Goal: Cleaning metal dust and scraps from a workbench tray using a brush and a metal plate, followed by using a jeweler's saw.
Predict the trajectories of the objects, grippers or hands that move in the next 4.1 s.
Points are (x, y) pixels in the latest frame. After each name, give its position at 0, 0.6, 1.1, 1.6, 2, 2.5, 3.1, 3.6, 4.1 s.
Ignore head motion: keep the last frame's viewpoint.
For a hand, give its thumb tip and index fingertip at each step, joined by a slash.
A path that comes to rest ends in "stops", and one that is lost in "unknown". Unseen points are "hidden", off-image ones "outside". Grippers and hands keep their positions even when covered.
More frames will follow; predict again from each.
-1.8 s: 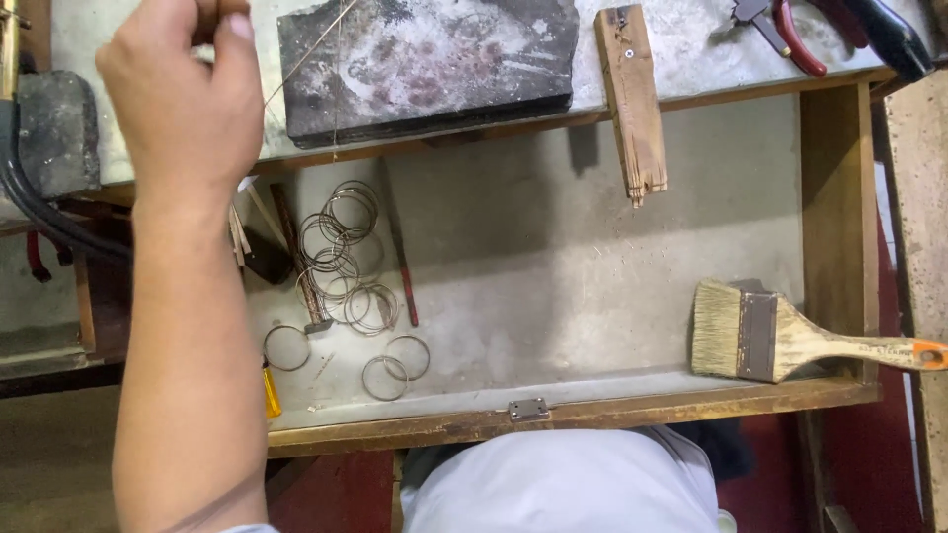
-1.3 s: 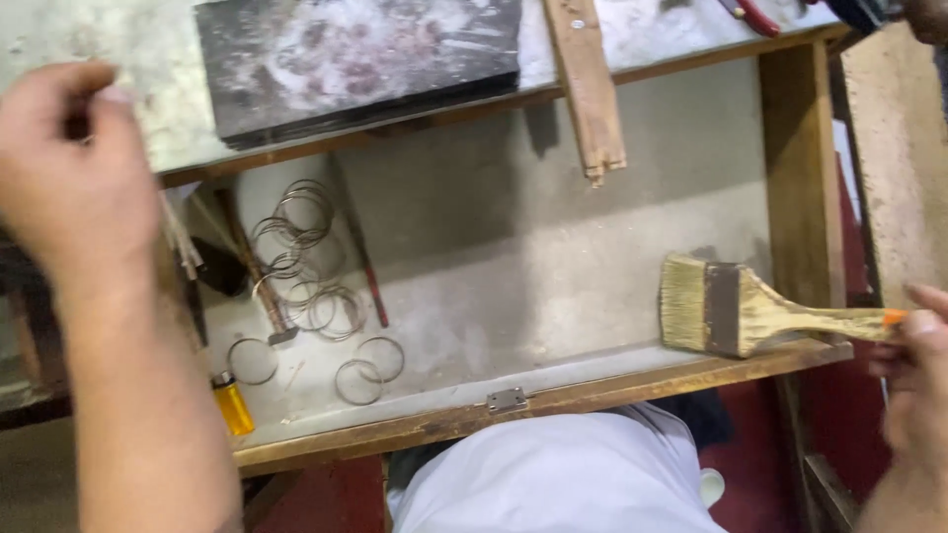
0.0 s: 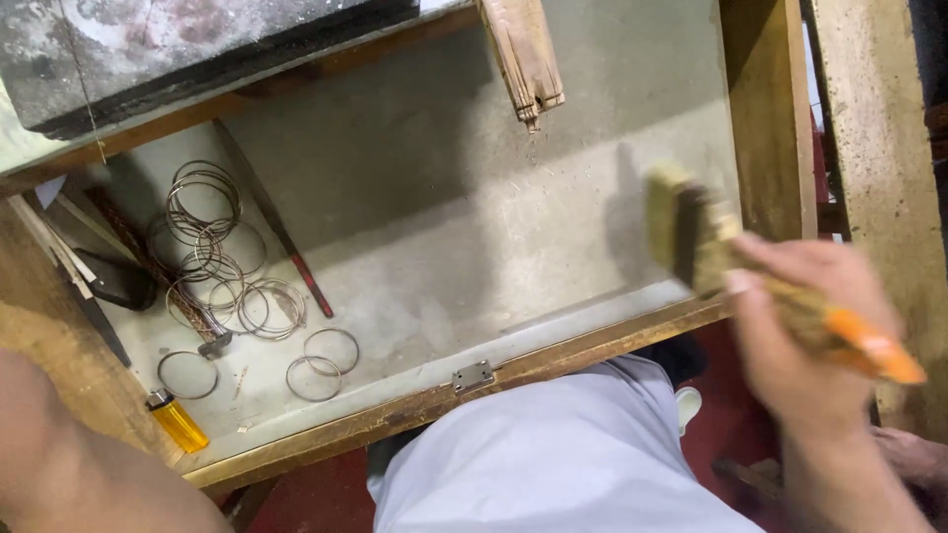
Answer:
wide paintbrush with orange-tipped wooden handle: (748, 266) (805, 248) (799, 232) (772, 238) (758, 232) (730, 212) (656, 183) (596, 140) (658, 141)
left hand: (40, 389)/(52, 363) (587, 302)/(601, 303) (656, 286)/(643, 286) (600, 291)/(587, 296) (512, 247)/(494, 242) (421, 269)/(419, 269) (395, 252)/(394, 254) (368, 239)/(364, 224) (370, 240)/(363, 222)
right hand: (706, 283)/(718, 254) (831, 252)/(839, 228) (839, 240)/(842, 215) (822, 246)/(820, 215) (766, 229)/(781, 207) (736, 216)/(749, 194) (658, 206)/(666, 179) (605, 147)/(621, 136) (681, 176)/(691, 141)

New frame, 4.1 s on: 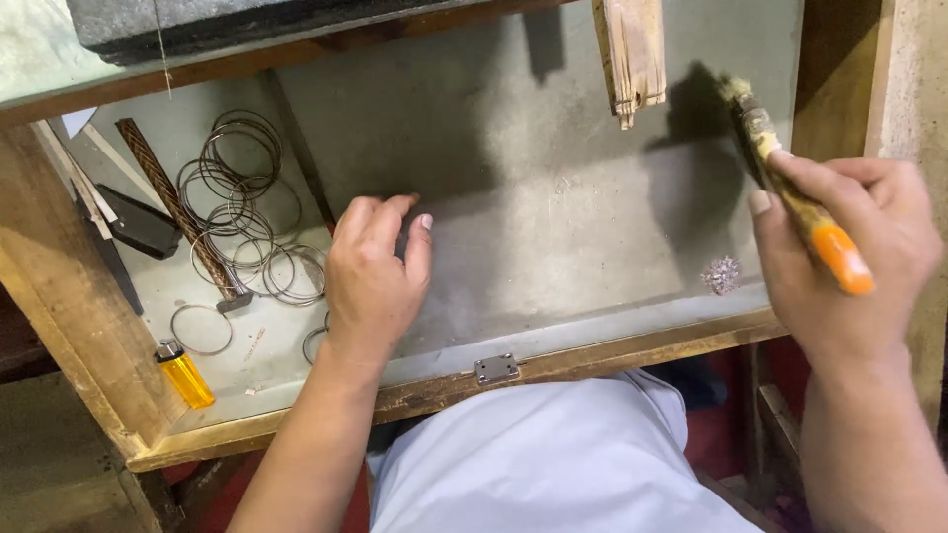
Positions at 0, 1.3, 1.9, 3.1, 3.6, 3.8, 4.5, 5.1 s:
wide paintbrush with orange-tipped wooden handle: (773, 166) (699, 156) (539, 179) (591, 283) (660, 237) (617, 296) (574, 287) (626, 274)
left hand: (420, 220)/(414, 200) (426, 224)/(418, 193) (381, 212)/(379, 188) (385, 208)/(383, 187) (381, 208)/(380, 189) (383, 209)/(381, 190) (369, 208)/(368, 188) (376, 209)/(376, 191)
right hand: (752, 199)/(773, 165) (677, 181)/(692, 146) (540, 220)/(550, 188) (619, 294)/(611, 262) (679, 246)/(665, 221) (640, 315)/(619, 288) (592, 298)/(572, 275) (638, 296)/(618, 260)

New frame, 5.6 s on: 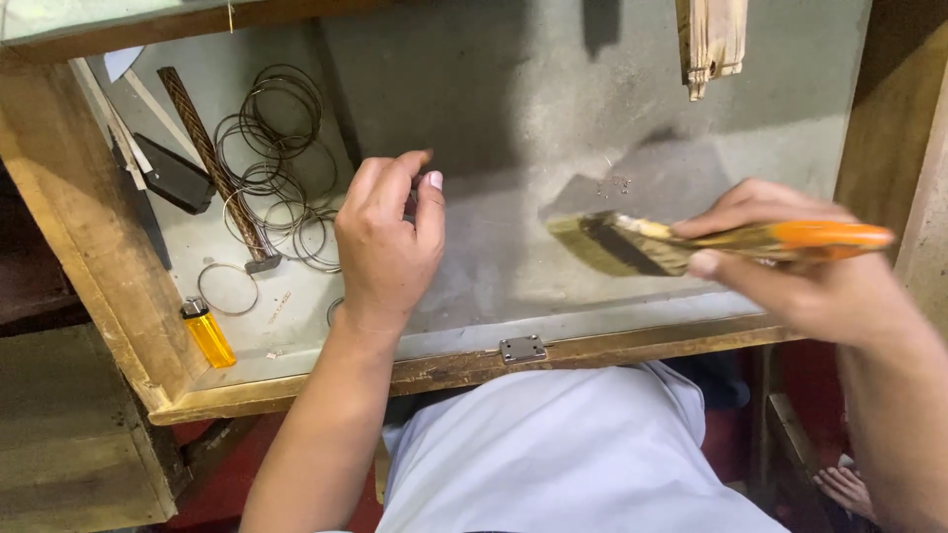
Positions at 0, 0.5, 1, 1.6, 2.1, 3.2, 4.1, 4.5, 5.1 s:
wide paintbrush with orange-tipped wooden handle: (689, 246) (721, 270) (681, 235) (729, 247) (735, 291) (750, 278) (611, 278) (749, 283) (674, 303)
small dark metal scoop plate: (175, 176) (175, 176) (175, 176) (175, 176) (175, 176) (175, 176) (459, 269) (463, 284) (498, 297)
left hand: (425, 176)/(428, 159) (447, 193)/(448, 175) (457, 195)/(457, 179) (452, 192)/(455, 178) (450, 193)/(452, 179) (171, 212)/(167, 198) (445, 308)/(449, 300) (442, 313)/(433, 299) (489, 335)/(478, 277)
right hand: (698, 270)/(680, 238) (746, 298)/(711, 271) (680, 263)/(651, 233) (746, 278)/(714, 251) (756, 319)/(713, 294) (762, 303)/(737, 272) (596, 298)/(579, 269) (736, 309)/(697, 270) (664, 320)/(634, 287)

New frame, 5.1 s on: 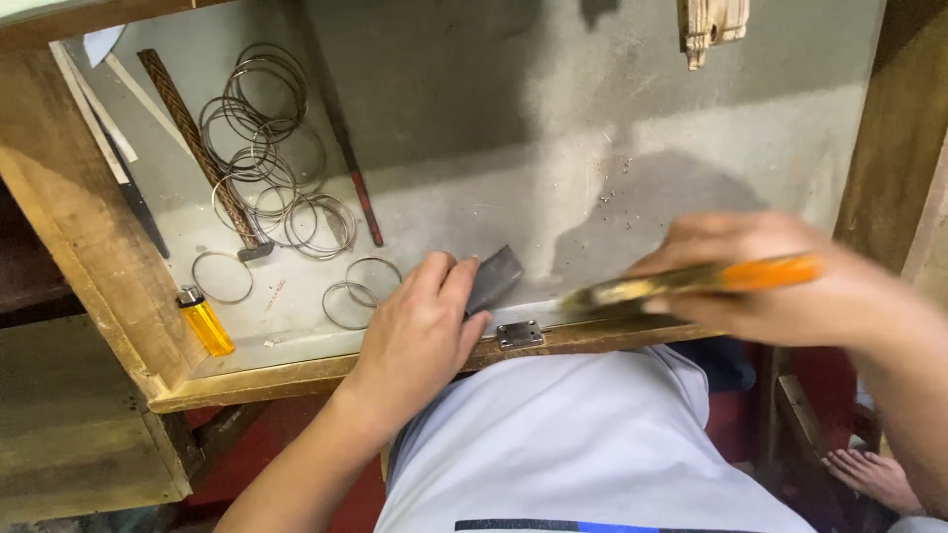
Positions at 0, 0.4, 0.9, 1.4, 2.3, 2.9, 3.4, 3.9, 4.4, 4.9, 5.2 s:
wide paintbrush with orange-tipped wooden handle: (674, 284) (653, 195) (686, 164) (679, 208) (661, 156) (844, 140) (734, 215) (670, 198) (680, 179) (625, 187) (622, 186)
small dark metal scoop plate: (492, 280) (503, 261) (509, 236) (533, 220) (533, 231) (545, 213) (557, 207) (559, 198) (554, 214) (529, 205) (533, 197)
left hand: (485, 319)/(472, 260) (497, 301)/(481, 248) (499, 276)/(485, 225) (515, 258)/(506, 204) (527, 260)/(509, 245) (531, 255)/(513, 240) (544, 249)/(526, 230) (542, 243)/(527, 220) (538, 259)/(521, 242) (516, 247)/(497, 228) (518, 244)/(502, 219)
right hand: (663, 302)/(632, 268) (632, 220)/(618, 176) (646, 203)/(644, 170) (692, 222)/(657, 193) (615, 167)/(623, 146) (815, 154)/(853, 118) (708, 207)/(760, 146) (632, 194)/(661, 126) (650, 178)/(666, 107) (603, 199)/(606, 134) (596, 207)/(590, 138)

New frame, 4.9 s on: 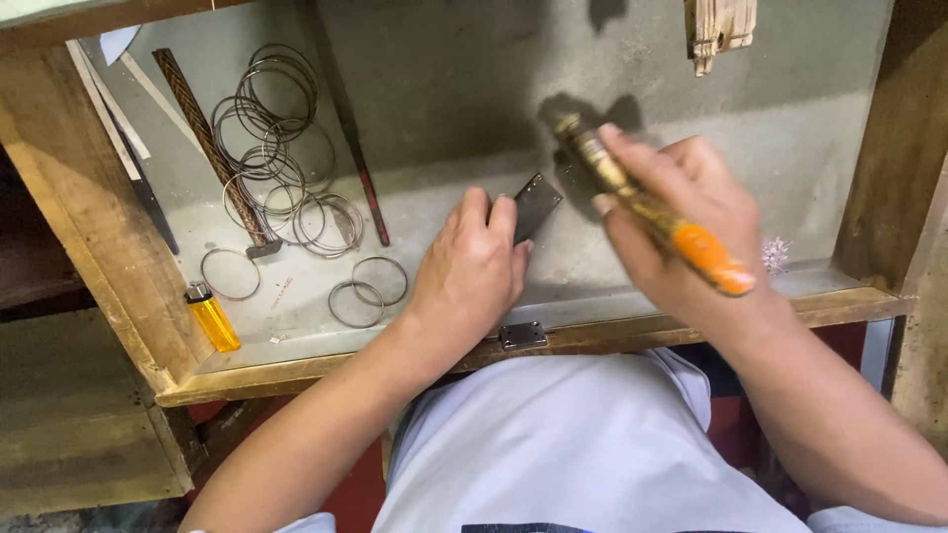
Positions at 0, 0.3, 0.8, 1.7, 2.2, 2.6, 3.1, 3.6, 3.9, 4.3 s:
wide paintbrush with orange-tipped wooden handle: (630, 190) (626, 189) (754, 195) (668, 259) (627, 247) (683, 241) (611, 251) (608, 276) (690, 234) (628, 252)
small dark metal scoop plate: (533, 206) (537, 198) (498, 211) (491, 247) (495, 256) (509, 257) (499, 251) (507, 257) (510, 259) (532, 249)
left hand: (520, 247)/(501, 228) (522, 244)/(506, 220) (491, 246)/(471, 209) (475, 279)/(464, 242) (479, 289)/(468, 259) (489, 288)/(479, 271) (480, 283)/(470, 266) (486, 288)/(480, 271) (489, 291)/(480, 275) (511, 287)/(502, 269)
right hand: (607, 201)/(611, 137) (600, 208)/(596, 141) (723, 215)/(736, 139) (665, 281)/(624, 242) (628, 266)/(593, 229) (658, 271)/(619, 225) (612, 262)/(578, 220) (624, 286)/(578, 253) (662, 247)/(644, 199) (624, 263)/(631, 207)

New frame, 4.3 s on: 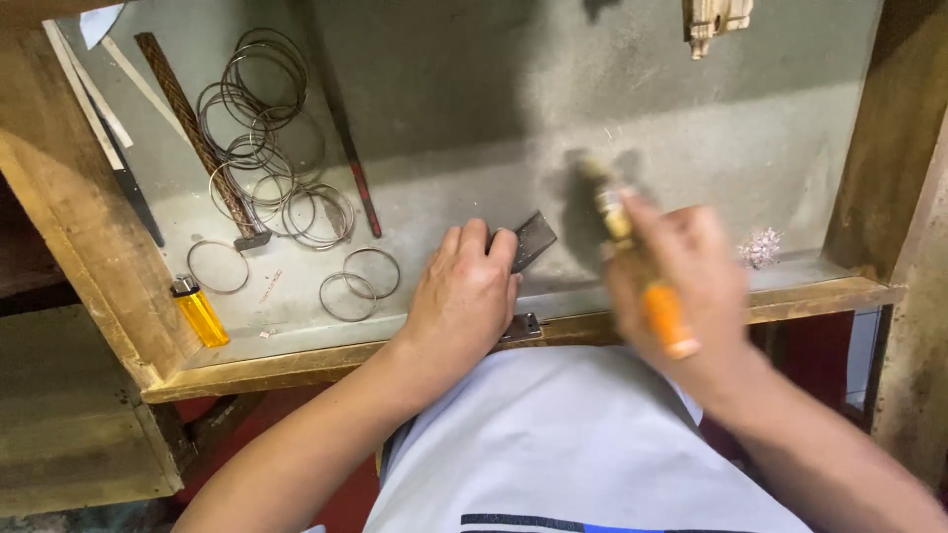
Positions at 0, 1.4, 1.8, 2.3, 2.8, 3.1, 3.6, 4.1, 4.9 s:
wide paintbrush with orange-tipped wooden handle: (625, 244) (601, 282) (610, 291) (563, 284) (695, 253) (648, 281) (615, 298) (616, 293) (797, 240)
small dark metal scoop plate: (529, 241) (513, 264) (517, 264) (434, 273) (479, 287) (501, 285) (530, 281) (512, 279) (482, 276)
left hand: (507, 280)/(499, 261) (481, 284)/(480, 270) (488, 276)/(489, 265) (415, 296)/(408, 255) (445, 300)/(446, 282) (464, 289)/(474, 287) (492, 286)/(502, 291) (492, 287)/(505, 291) (439, 283)/(445, 279)
right hand: (621, 255)/(629, 198) (582, 278)/(598, 226) (590, 283)/(602, 227) (532, 299)/(521, 241) (667, 279)/(645, 220) (632, 303)/(605, 252) (601, 306)/(598, 250) (594, 306)/(608, 237) (767, 238)/(793, 176)

